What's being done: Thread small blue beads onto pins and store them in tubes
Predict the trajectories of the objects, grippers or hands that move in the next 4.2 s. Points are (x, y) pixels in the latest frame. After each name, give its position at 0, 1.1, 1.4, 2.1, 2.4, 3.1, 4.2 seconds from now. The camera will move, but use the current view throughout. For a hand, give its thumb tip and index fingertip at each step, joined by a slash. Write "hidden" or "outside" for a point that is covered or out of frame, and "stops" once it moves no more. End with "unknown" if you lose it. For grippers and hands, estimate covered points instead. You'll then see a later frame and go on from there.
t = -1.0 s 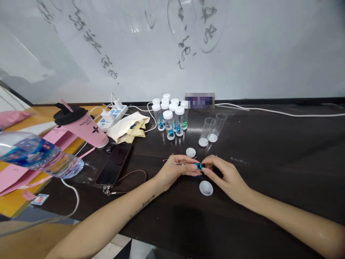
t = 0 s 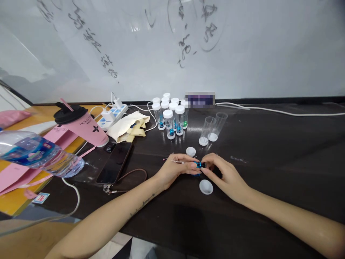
right hand: (203, 167)/(202, 167) (203, 170)/(203, 164) (205, 168)/(203, 172) (204, 168)/(202, 166) (204, 167)/(202, 168) (210, 166)/(203, 165) (216, 165)/(201, 160)

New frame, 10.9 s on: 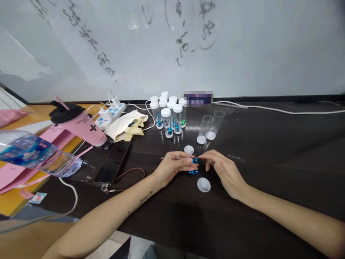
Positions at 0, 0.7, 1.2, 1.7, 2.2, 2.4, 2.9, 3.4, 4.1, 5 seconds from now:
right hand: (216, 162)/(199, 158) (217, 162)/(200, 158) (216, 162)/(199, 159) (218, 162)/(199, 158) (218, 163)/(200, 158) (217, 163)/(199, 159) (217, 163)/(199, 158) (216, 162)/(199, 159) (205, 163)/(199, 162) (202, 164)/(201, 169)

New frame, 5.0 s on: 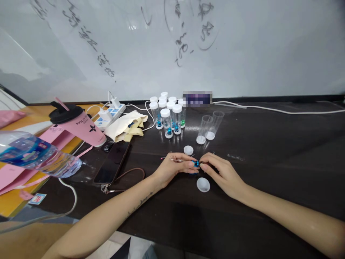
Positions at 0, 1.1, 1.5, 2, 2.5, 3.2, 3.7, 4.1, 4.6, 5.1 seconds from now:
thin metal pin with blue bead: (196, 164) (195, 158) (193, 158) (192, 153) (193, 154) stops
left hand: (195, 164)/(197, 161) (194, 158)/(195, 156) (194, 160)/(194, 156) (192, 154)/(193, 153) (193, 157)/(193, 154) stops
right hand: (202, 164)/(201, 169) (200, 162)/(198, 158) (200, 160)/(197, 158) (216, 154)/(200, 150) (220, 153)/(200, 153) (219, 155)/(199, 150) (220, 156)/(198, 151) (219, 156)/(198, 152) (220, 155)/(199, 153) (201, 159)/(199, 157)

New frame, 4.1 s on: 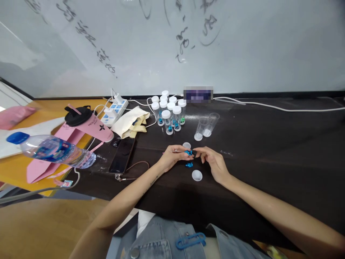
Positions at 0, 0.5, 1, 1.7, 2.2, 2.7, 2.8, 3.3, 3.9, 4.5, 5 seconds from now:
right hand: (211, 155)/(194, 150) (211, 154)/(195, 151) (196, 156)/(195, 154) (196, 156)/(194, 155) (196, 157)/(194, 154) (195, 158)/(194, 155) (195, 158)/(195, 154) (195, 159)/(194, 153) (197, 155)/(196, 160) (197, 158)/(196, 153) (196, 158)/(195, 155)

